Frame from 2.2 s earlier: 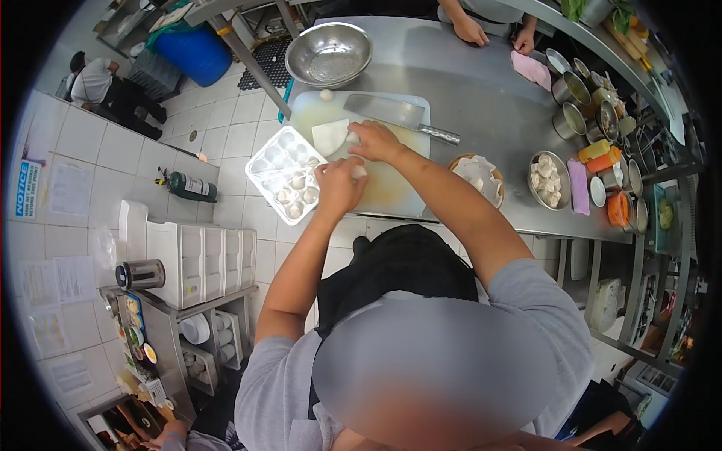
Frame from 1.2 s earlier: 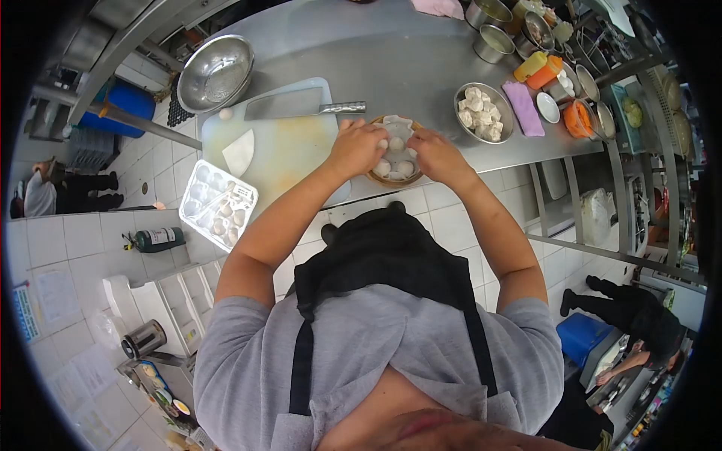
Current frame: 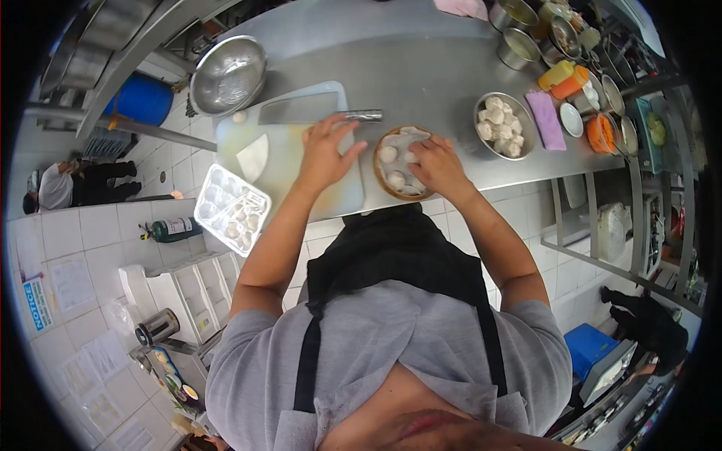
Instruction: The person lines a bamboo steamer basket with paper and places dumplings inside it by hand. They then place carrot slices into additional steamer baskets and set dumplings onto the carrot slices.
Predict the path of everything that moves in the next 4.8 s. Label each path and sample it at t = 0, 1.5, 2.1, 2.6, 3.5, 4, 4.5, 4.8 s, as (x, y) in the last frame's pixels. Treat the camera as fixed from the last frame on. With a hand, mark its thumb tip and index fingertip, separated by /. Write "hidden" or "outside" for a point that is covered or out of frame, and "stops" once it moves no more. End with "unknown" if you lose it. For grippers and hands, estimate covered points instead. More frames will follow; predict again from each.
white dumpling: (412, 157) (430, 166) (430, 166) (430, 166) hidden hidden hidden hidden
white dumpling: (239, 116) (335, 132) (418, 143) (421, 147) hidden hidden hidden hidden
paper-lined bamboo steamer basket: (407, 163) (407, 163) (407, 163) (413, 166) (433, 76) (403, 31) stops
white plastic dumpling tray: (232, 209) (232, 209) (232, 209) (232, 209) (232, 209) (232, 208) (240, 201) (257, 194)
folded white liner paper: (253, 157) (253, 157) (253, 157) (253, 157) (253, 157) (253, 157) (250, 159) (265, 146)
left hand: (360, 144)/(354, 127) (339, 141)/(331, 128) (411, 151)/(421, 136) (401, 143)/(406, 123) (297, 186)/(290, 176) (214, 227)/(203, 226) (233, 239)/(222, 235) (225, 226)/(214, 215)
right hand: (416, 165)/(412, 150) (431, 148)/(434, 136) (437, 145)/(444, 141) (443, 151)/(451, 147) (446, 107)/(443, 105) (353, 153)/(351, 150) (255, 157)/(252, 142) (270, 148)/(270, 138)

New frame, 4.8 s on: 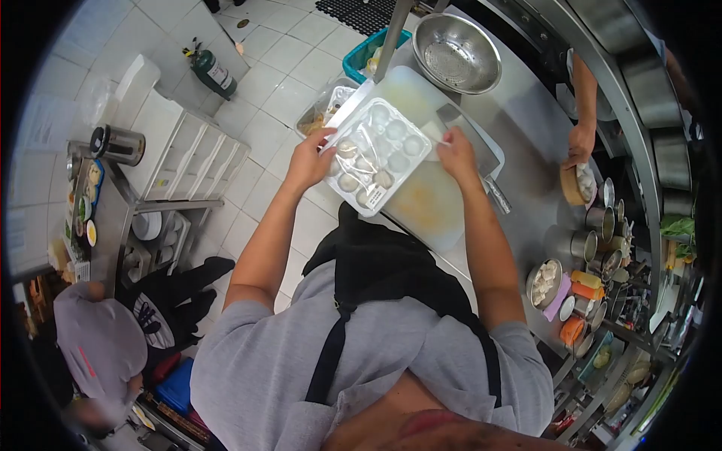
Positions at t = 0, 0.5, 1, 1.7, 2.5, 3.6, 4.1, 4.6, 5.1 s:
white plastic dumpling tray: (376, 154) (404, 169) (403, 175) (434, 209) (450, 221) (546, 224) stops
folded white liner paper: (433, 138) (465, 174) (411, 173) (466, 198) (463, 200) (551, 205) stops
left hand: (335, 152)/(334, 131) (411, 151)/(410, 132) (404, 154)/(409, 134) (435, 188)/(428, 180) (446, 209)/(440, 207) (570, 220)/(569, 195) unknown
right hand: (440, 146)/(445, 139) (480, 169)/(493, 151) (421, 162)/(435, 144) (483, 231)/(493, 219) (504, 267)/(521, 255) (496, 322)/(497, 318) (498, 280)/(499, 276) (486, 298)/(487, 294) (490, 310)/(491, 306)

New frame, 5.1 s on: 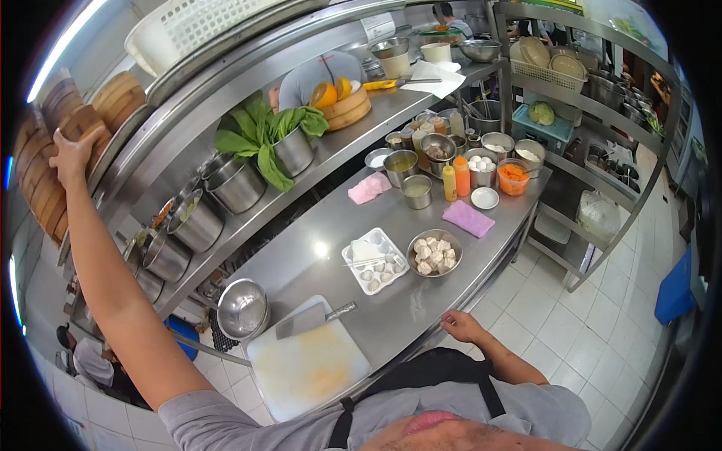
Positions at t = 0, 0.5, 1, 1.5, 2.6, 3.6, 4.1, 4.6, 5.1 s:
dark bamboo steamer basket: (61, 97) (40, 144) (375, 295) (362, 312) (357, 307) stops
dark bamboo steamer basket: (74, 120) (64, 146) (398, 312) (422, 310) (398, 281) stops
dark bamboo steamer basket: hidden hidden hidden hidden hidden (403, 350) (386, 332) (391, 323) (391, 323)
left hand: (96, 128)/(58, 128) (38, 167)/(48, 146) (377, 333)/(345, 304) (380, 337)/(355, 332) (114, 187)/(100, 179) (400, 374)/(385, 366) (382, 351)/(378, 331) (395, 310)/(390, 289) (392, 304)/(386, 286)
right hand: (441, 325)/(443, 320) (447, 325)/(448, 320) (423, 286)/(399, 275) (426, 332)/(439, 310) (421, 325)/(426, 287) (432, 316)/(430, 284) (436, 311)/(430, 283) (431, 313)/(417, 294) (487, 189)/(482, 185)

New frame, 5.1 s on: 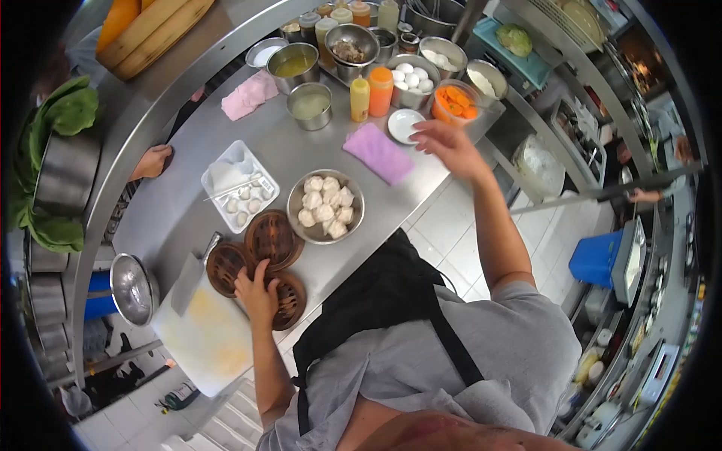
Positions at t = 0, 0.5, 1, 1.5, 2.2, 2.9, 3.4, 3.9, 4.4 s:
right hand: (419, 143)/(412, 131) (443, 94)/(436, 90) (427, 116)/(418, 110) (416, 179)/(407, 172) (399, 191)/(391, 172) stops

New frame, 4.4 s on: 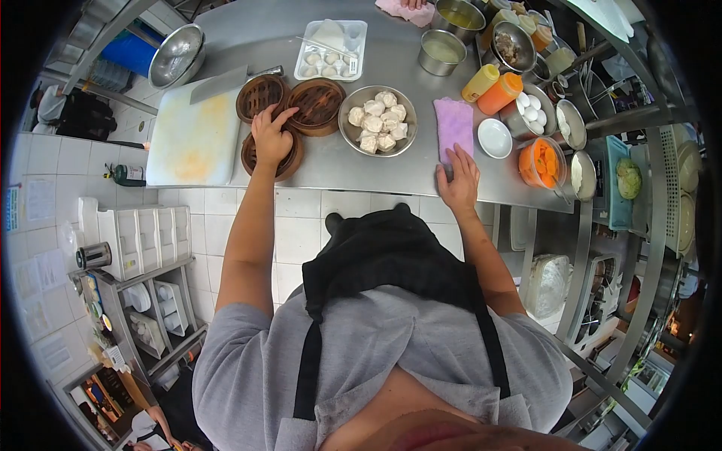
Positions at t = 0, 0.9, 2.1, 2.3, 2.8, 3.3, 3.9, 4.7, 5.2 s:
perforated metal disc: hidden hidden hidden hidden hidden hidden hidden (386, 113) (317, 106)
perforated metal disc: hidden hidden hidden hidden hidden hidden hidden (359, 149) (244, 89)
perforated metal disc: hidden hidden hidden hidden hidden hidden hidden (344, 143) (234, 92)
left hand: (283, 131)/(295, 108) (283, 131)/(293, 110) (298, 122)/(293, 111) (297, 122)/(290, 111) (298, 123)/(292, 112) (298, 122)/(291, 110) (297, 122)/(291, 110) (320, 131)/(340, 128) (221, 90)/(225, 89)

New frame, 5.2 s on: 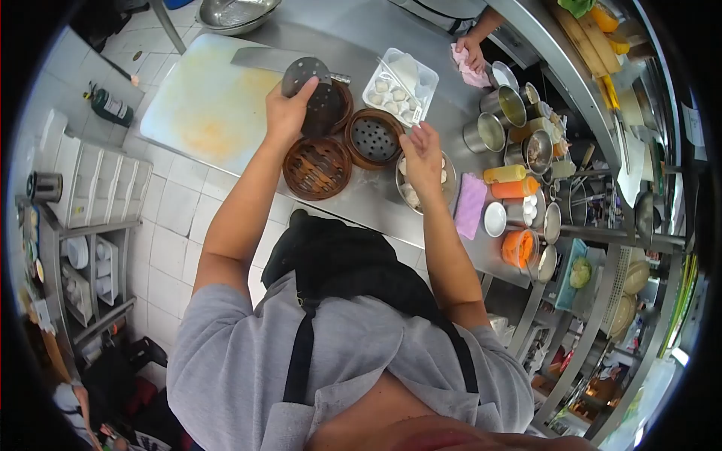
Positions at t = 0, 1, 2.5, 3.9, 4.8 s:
perforated metal disc: (307, 82) (322, 104) stops
perforated metal disc: (307, 85) (321, 163) stops
carrot slice: hidden hidden (532, 243) (391, 122) (391, 150)
left hand: (310, 80)/(309, 79) (351, 164)/(348, 130) (336, 156)/(332, 135) (326, 181)/(324, 173) (326, 180)/(326, 174)
right hand: (404, 137)/(420, 125) (528, 247)/(529, 245) (536, 246)/(538, 244) (385, 124)/(382, 118) (405, 152)/(402, 147)

